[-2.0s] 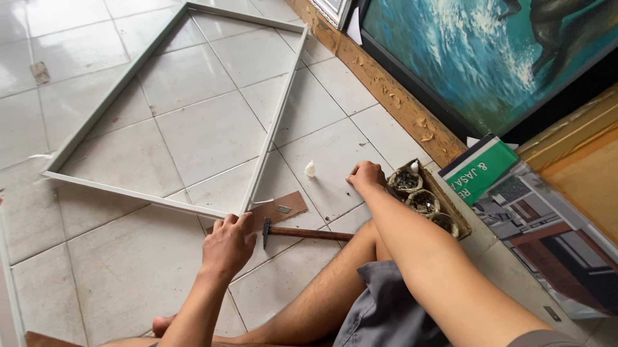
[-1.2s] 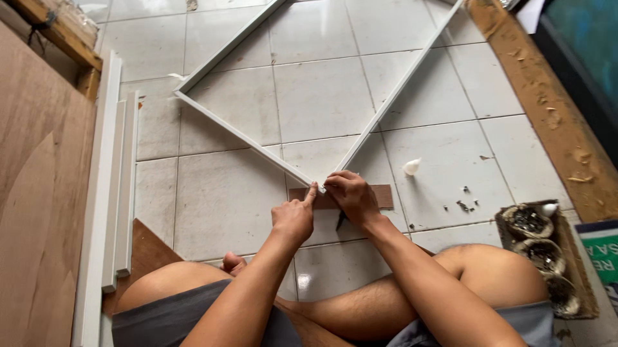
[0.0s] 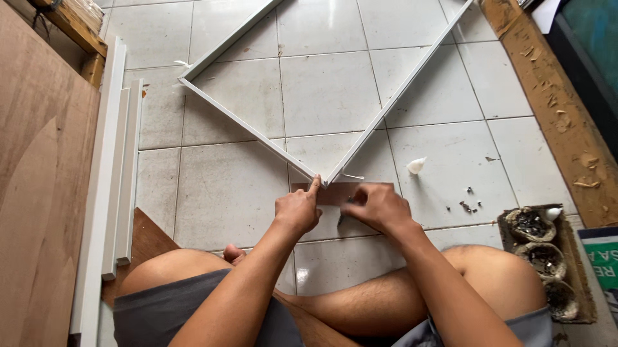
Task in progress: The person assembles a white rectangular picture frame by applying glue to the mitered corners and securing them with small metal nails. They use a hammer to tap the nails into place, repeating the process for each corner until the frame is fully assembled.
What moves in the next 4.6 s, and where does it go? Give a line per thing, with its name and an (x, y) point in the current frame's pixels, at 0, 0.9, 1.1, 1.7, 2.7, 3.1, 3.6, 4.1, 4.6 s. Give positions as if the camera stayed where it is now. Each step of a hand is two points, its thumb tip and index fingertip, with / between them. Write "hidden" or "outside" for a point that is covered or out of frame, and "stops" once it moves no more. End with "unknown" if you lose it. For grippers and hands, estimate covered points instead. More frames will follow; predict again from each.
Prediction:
small hammer with wooden handle: (372, 216) (349, 197) (349, 192) (349, 194) (350, 191) (349, 194) (351, 191) (364, 203) (366, 227)
left hand: (319, 212)/(317, 177) (309, 209)/(317, 178) (310, 211)/(317, 179) (310, 211)/(318, 179) (306, 209)/(316, 180) (306, 210)/(317, 181) (306, 207)/(318, 178) (314, 213)/(317, 180) (327, 198)/(327, 188)
right hand: (342, 210)/(355, 202) (344, 196)/(338, 173) (344, 195)/(338, 171) (344, 193)/(340, 170) (342, 193)/(337, 170) (348, 197)/(335, 173) (346, 190)/(339, 167) (352, 207)/(354, 203) (347, 225)/(357, 233)

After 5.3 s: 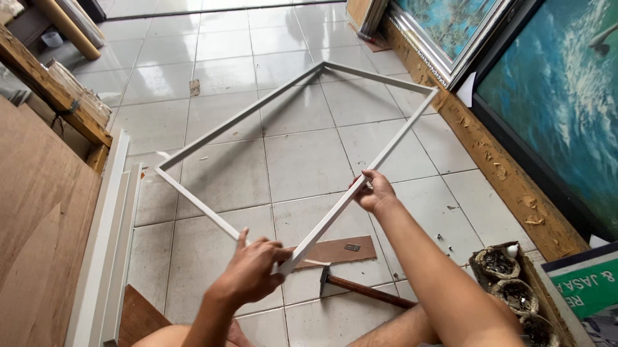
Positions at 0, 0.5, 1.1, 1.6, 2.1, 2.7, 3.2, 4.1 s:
white rectangular picture frame: (301, 145) (322, 131) (272, 152) (266, 148) (274, 135) stops
left hand: (281, 275)/(294, 267) (229, 194)/(216, 190) (257, 194)/(247, 194) (252, 196)/(225, 198) (300, 239)/(272, 218) (298, 251)/(299, 234) (290, 244)/(290, 216) (314, 288)/(314, 263)
right hand: (362, 172)/(366, 175) (381, 154)/(374, 163) (323, 259)/(314, 248) (352, 219)/(347, 230) (327, 229)/(337, 223) (323, 252)/(315, 232) (343, 249)/(338, 227) (421, 260)/(420, 261)

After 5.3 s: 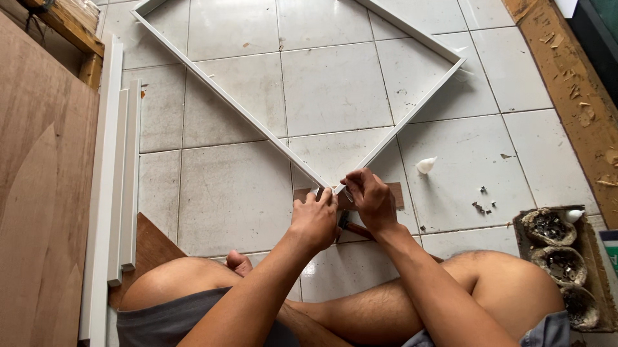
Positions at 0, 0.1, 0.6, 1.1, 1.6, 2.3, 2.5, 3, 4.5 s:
small hammer with wooden handle: (361, 230) (361, 230) (361, 230) (361, 230) (361, 230) (361, 230) (367, 237) (361, 221) (355, 217)
right hand: (347, 181)/(347, 178) (345, 186)/(345, 183) (337, 189)/(336, 187) (337, 189)/(336, 187) (338, 189)/(337, 187) (349, 197)/(353, 196) (360, 239)/(363, 223) (359, 215)/(347, 188) (353, 211)/(342, 188)

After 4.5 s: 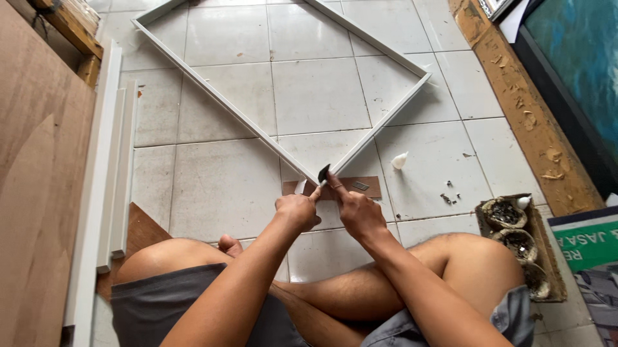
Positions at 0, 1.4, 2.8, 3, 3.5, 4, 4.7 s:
small hammer with wooden handle: (342, 194) (343, 197) (374, 223) (374, 223) (374, 223) (374, 223) (355, 184)
small metal nail: hidden hidden (412, 180) (354, 174) (324, 174) (324, 173) hidden
left hand: (320, 219)/(320, 188) (301, 200)/(314, 173) (314, 179)/(313, 170) (300, 209)/(322, 173) (303, 207)/(316, 167) (307, 207)/(317, 168) (300, 206)/(314, 172)
right hand: (339, 194)/(329, 175) (339, 196)/(329, 176) (411, 182)/(414, 177) (353, 178)/(353, 172) (327, 176)/(326, 174) (326, 176)/(326, 174) (347, 179)/(344, 165)

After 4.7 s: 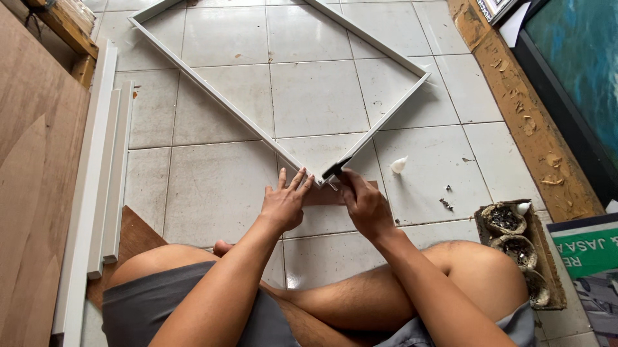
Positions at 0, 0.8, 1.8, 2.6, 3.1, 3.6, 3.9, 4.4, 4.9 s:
white rectangular picture frame: (282, 53) (282, 53) (282, 53) (276, 57) (286, 62) (321, 55) (317, 51) (302, 59) (302, 57)
small hammer with wooden handle: (352, 191) (342, 194) (341, 197) (350, 241) stops
left hand: (295, 212)/(311, 178) (297, 209)/(312, 178) (299, 209)/(312, 180) (324, 204)/(313, 177) (273, 190)/(290, 178) (225, 153)/(208, 117) (314, 140)/(310, 152) (305, 158)/(280, 163) (344, 224)/(365, 195)
right hand: (344, 186)/(341, 171) (340, 194)/(331, 172) (339, 199)/(328, 177) (334, 211)/(334, 213) (366, 163)/(355, 168) (398, 156)/(404, 145) (327, 191)/(330, 153) (367, 185)/(364, 174) (472, 192)/(471, 184)

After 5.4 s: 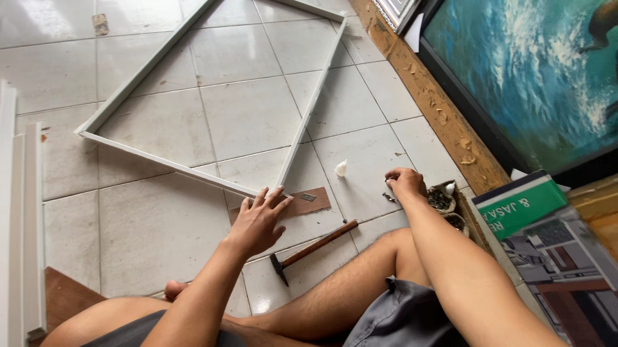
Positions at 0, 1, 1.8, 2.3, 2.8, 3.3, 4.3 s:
small hammer with wooden handle: (311, 248) (311, 248) (311, 248) (307, 248) (306, 203) (292, 207) (294, 197)
small metal nail: (388, 180) (266, 186) (268, 191) hidden hidden hidden hidden
left hand: (282, 231)/(291, 200) (262, 223)/(257, 189) (266, 220)/(259, 190) (270, 212)/(248, 195) (276, 205)/(249, 196) (275, 200)/(252, 199) (275, 198)/(251, 198)
right hand: (390, 184)/(386, 179) (277, 186)/(267, 185) (274, 192)/(263, 166) (294, 260)/(299, 244) (297, 209)/(293, 199) (287, 210)/(270, 189) (288, 199)/(275, 177)

